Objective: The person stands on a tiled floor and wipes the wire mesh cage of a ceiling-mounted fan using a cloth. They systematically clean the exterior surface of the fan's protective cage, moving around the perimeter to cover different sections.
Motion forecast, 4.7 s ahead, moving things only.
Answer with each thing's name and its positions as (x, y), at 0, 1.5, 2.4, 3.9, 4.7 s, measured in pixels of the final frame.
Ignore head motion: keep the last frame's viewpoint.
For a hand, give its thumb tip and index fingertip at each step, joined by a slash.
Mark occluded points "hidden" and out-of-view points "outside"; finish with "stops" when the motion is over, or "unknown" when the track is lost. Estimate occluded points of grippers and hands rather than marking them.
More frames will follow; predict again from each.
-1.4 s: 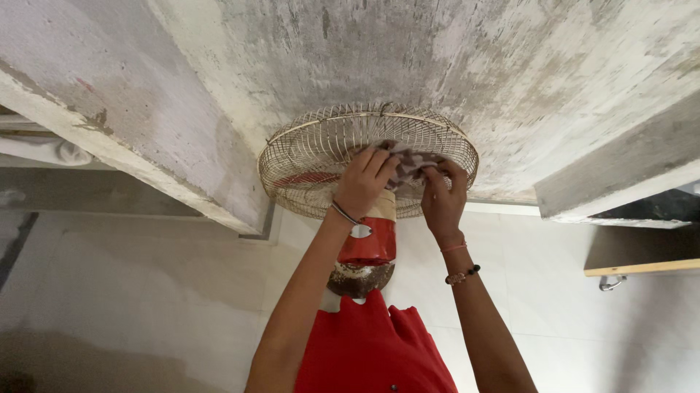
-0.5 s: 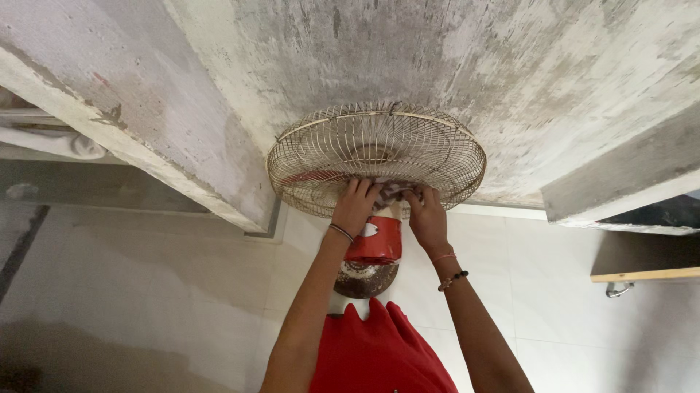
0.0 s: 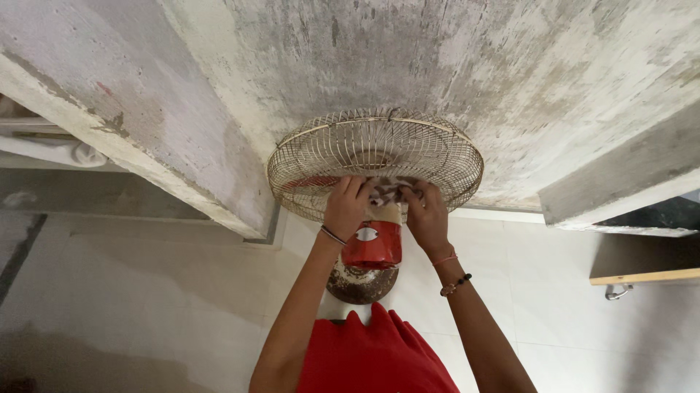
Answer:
brown and white patterned cloth: (388, 190) (381, 189) (353, 197) (338, 165) (407, 145)
left hand: (367, 196)/(374, 180) (363, 193)/(367, 178) (334, 200)/(340, 186) (346, 189)/(336, 158) (420, 174)/(425, 141)
right hand: (412, 198)/(405, 188) (402, 195)/(396, 186) (379, 203)/(366, 188) (377, 177)/(361, 164) (439, 162)/(440, 142)

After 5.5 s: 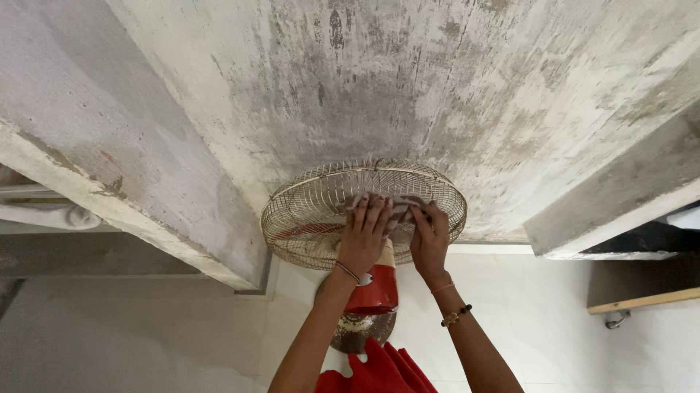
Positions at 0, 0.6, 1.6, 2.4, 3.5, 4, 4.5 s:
brown and white patterned cloth: (394, 211) (352, 194) (311, 219) (288, 213) (288, 227) (277, 226) (300, 242)
left hand: (387, 232)/(388, 203) (341, 207)/(346, 189) (300, 225)/(297, 208) (293, 232)/(276, 208) (283, 242)/(283, 223) (273, 237)/(261, 218) (290, 250)/(287, 240)
right hand: (418, 218)/(413, 205) (381, 203)/(376, 191) (330, 218)/(318, 208) (301, 222)/(291, 204) (314, 239)/(302, 226) (299, 229)/(288, 222) (317, 249)/(310, 236)

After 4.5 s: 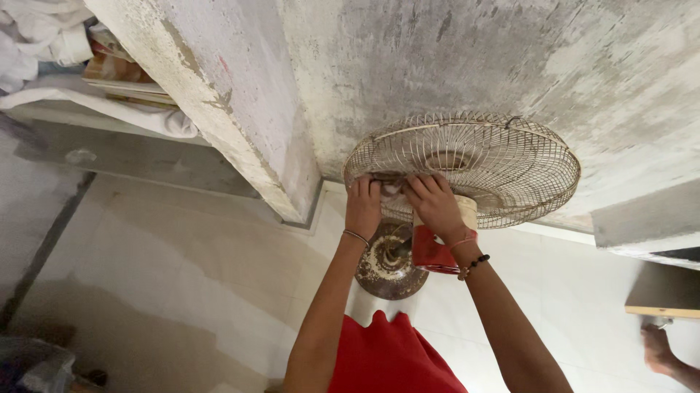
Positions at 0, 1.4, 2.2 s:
brown and white patterned cloth: (390, 188) (341, 168) (351, 172)
left hand: (375, 194)/(375, 183) (340, 184)/(331, 163) (348, 181)/(333, 160)
right hand: (411, 199)/(406, 184) (365, 189)/(355, 171) (371, 190)/(363, 173)

